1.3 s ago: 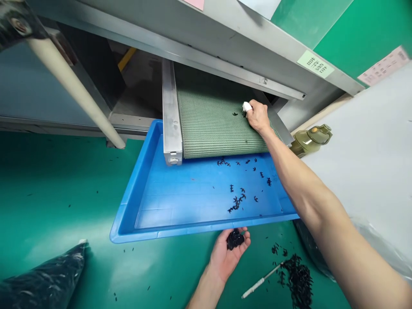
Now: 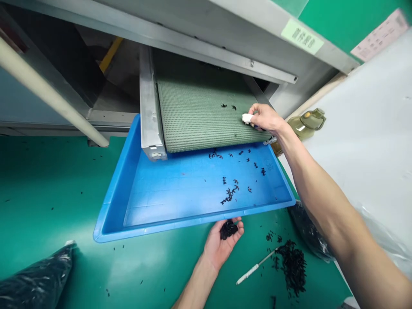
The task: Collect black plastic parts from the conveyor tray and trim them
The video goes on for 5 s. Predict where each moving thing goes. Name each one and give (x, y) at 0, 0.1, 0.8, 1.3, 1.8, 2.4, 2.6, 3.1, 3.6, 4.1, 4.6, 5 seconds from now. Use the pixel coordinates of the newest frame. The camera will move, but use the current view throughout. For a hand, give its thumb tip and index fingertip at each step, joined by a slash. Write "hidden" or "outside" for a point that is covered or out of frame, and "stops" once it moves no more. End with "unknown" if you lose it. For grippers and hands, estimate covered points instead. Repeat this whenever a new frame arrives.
thin metal trimming tool with white handle: (257, 266) (257, 266) (257, 266) (257, 266) (257, 266) (257, 266) (257, 266) (259, 270) (262, 283) (294, 299) (277, 263) (277, 263)
handful of black plastic parts: (229, 229) (227, 229) (222, 230) (207, 277) (211, 302) (211, 302) (211, 302) (211, 302) (211, 302) (211, 302) (208, 299) (203, 296)
left hand: (227, 218)/(232, 218) (228, 218)/(233, 218) (227, 217)/(234, 221) (212, 261)/(215, 262) (208, 293)/(212, 279) outside outside outside/(190, 296) outside outside outside outside/(189, 297)
right hand: (245, 120)/(248, 117) (247, 122)/(249, 119) (242, 279)/(248, 267) (219, 282)/(221, 280) (229, 290)/(231, 268) outside outside/(236, 288) (248, 287)/(246, 278) (258, 306)/(247, 292) (275, 305)/(264, 286) (239, 293)/(227, 279) (231, 303)/(224, 284)

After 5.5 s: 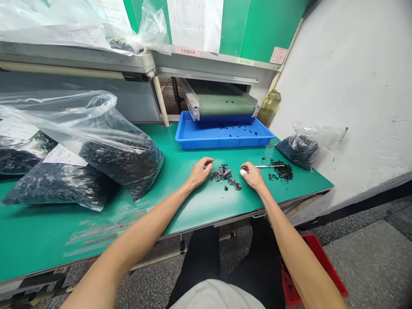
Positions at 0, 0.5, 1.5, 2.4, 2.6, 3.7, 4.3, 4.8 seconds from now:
bunch of black plastic rings: hidden hidden (223, 189) (219, 187) (220, 186) (201, 178) (208, 183) (211, 183)
left hand: (211, 165)/(215, 163) (213, 166)/(216, 164) (223, 182)/(226, 188) (227, 188)/(229, 186) (225, 183)/(226, 184) (205, 172)/(206, 171) (213, 172)/(216, 177) (214, 171)/(216, 179)
right hand: (242, 173)/(239, 166) (239, 173)/(241, 170) (239, 187)/(236, 184) (229, 185)/(228, 188) (237, 181)/(234, 179) (221, 174)/(216, 175) (216, 175)/(218, 176) (216, 175)/(214, 178)

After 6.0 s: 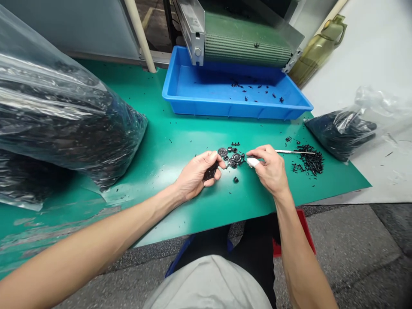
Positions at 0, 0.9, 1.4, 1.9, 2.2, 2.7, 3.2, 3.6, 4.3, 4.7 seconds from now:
bunch of black plastic rings: (210, 171) (218, 171) (216, 174) (207, 161) (204, 160) (204, 164) (208, 167) (212, 167) (209, 164) (207, 166)
left hand: (221, 153)/(222, 162) (232, 169)/(229, 168) (220, 153)/(226, 166) (213, 149)/(216, 148) (209, 147)/(211, 149) (211, 146)/(211, 149) (219, 152)/(220, 155) (226, 157)/(221, 166) (218, 151)/(218, 151) (216, 149)/(217, 151)
right hand: (251, 159)/(244, 155) (232, 175)/(233, 173) (223, 170)/(227, 167) (228, 147)/(226, 149) (226, 152)/(224, 153) (230, 150)/(224, 151) (235, 150)/(226, 145) (228, 167)/(230, 163) (252, 156)/(241, 150) (247, 159)/(232, 155)

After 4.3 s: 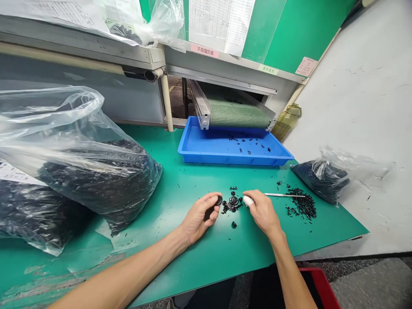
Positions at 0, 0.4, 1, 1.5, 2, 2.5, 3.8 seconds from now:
bunch of black plastic rings: (212, 209) (210, 210) (216, 220) (217, 217) (214, 208) (216, 215) (212, 214)
left hand: (219, 196)/(220, 196) (218, 195)/(218, 196) (227, 201)/(226, 207) (228, 205)/(225, 209) (218, 195)/(221, 194) (228, 203)/(228, 202) (219, 204)/(214, 206)
right hand: (249, 200)/(240, 194) (245, 203)/(231, 199) (245, 205)/(237, 208) (229, 211)/(226, 211) (242, 206)/(232, 201) (236, 204)/(231, 196) (239, 212)/(231, 205)

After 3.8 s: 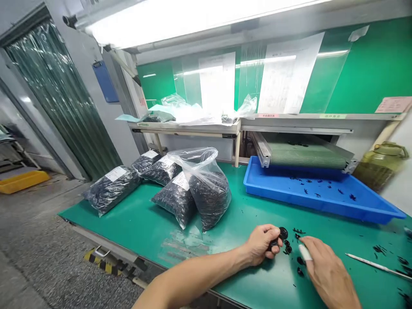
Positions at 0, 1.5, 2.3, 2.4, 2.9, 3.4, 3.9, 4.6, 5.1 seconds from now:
thin metal trimming tool with white handle: (379, 266) (379, 266) (379, 266) (379, 266) (379, 266) outside outside (341, 298) (348, 303)
left hand: (284, 230)/(279, 234) outside (312, 239)/(309, 246) (312, 248)/(309, 259) unknown
right hand: (308, 254)/(298, 244) (316, 258)/(308, 243) (330, 263)/(319, 239) (317, 262)/(306, 236) (364, 251)/(351, 245) (357, 260)/(340, 249) (322, 279)/(301, 260) (320, 277)/(300, 255) (320, 277)/(303, 262)

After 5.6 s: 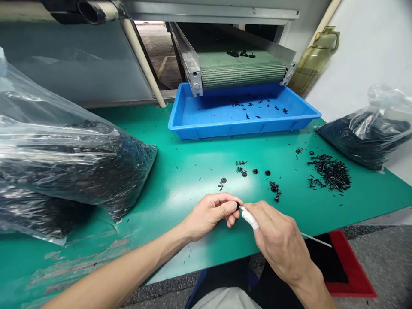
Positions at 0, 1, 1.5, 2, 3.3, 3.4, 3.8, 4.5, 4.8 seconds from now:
thin metal trimming tool with white handle: (285, 227) (275, 229) (255, 202) (271, 211) (265, 193) (272, 193) (262, 203) (276, 212) (282, 214)
small round black plastic part: (223, 180) (223, 180) (221, 186) (227, 194) (225, 190) (220, 192) hidden hidden hidden
small round black plastic part: (244, 173) (244, 173) (244, 173) (244, 173) (244, 173) (243, 172) (229, 194) (231, 194) (233, 197)
left hand: (240, 203)/(244, 206) (226, 194)/(227, 195) (218, 184)/(223, 190) (227, 190)/(229, 198) (225, 184)/(227, 190) (223, 182)/(227, 190) (231, 189)/(230, 194) (233, 193)/(232, 193) (234, 196)/(231, 195)
right hand: (255, 214)/(241, 211) (253, 203)/(243, 199) (235, 190)/(227, 195) (247, 203)/(236, 201) (250, 182)/(243, 176) (253, 178)/(246, 174) (245, 197)/(231, 197) (251, 205)/(242, 211) (253, 207)/(243, 212)

